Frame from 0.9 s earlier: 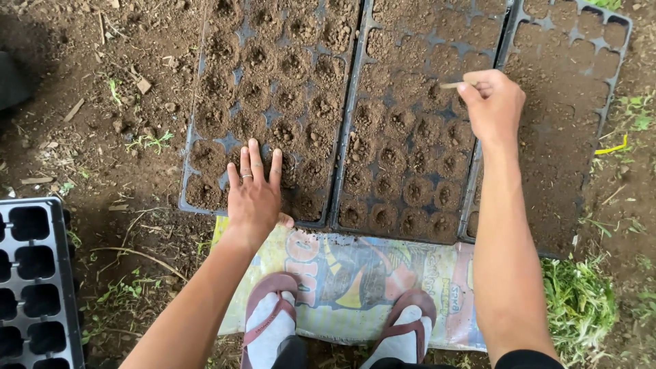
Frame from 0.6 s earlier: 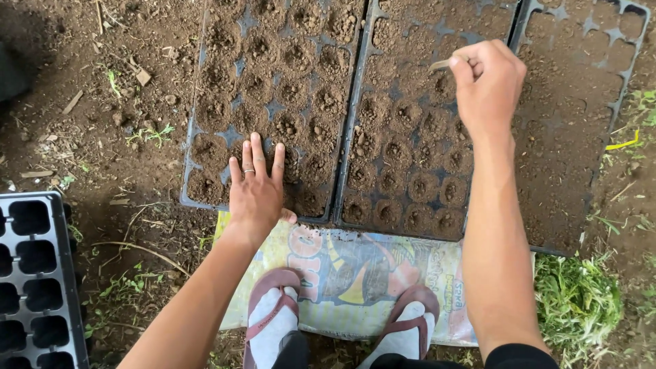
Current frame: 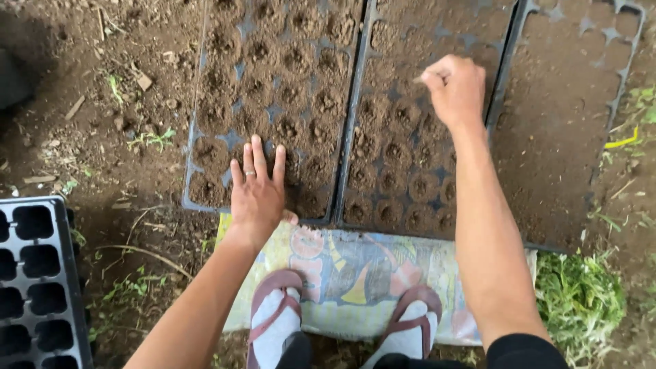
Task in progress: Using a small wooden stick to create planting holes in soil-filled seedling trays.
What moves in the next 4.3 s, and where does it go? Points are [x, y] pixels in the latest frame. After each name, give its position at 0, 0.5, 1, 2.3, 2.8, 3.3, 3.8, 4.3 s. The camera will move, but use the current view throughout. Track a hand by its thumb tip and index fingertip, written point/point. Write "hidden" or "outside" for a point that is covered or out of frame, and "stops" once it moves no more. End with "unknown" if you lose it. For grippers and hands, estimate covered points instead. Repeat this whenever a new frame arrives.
small wooden stick: [423, 79] [419, 80] [413, 78] [413, 67] [407, 70] [419, 89] [416, 82] [422, 74]
left hand: [283, 201]/[278, 147] [293, 218]/[279, 147] [294, 218]/[281, 147] [288, 213]/[279, 147] [292, 214]/[280, 146] [294, 219]/[280, 146] stops
right hand: [424, 70]/[419, 85] [418, 75]/[420, 84] [405, 76]/[411, 88] [402, 67]/[417, 79] [395, 71]/[413, 76] [411, 92]/[428, 100] [413, 76]/[426, 94] [427, 69]/[430, 77]

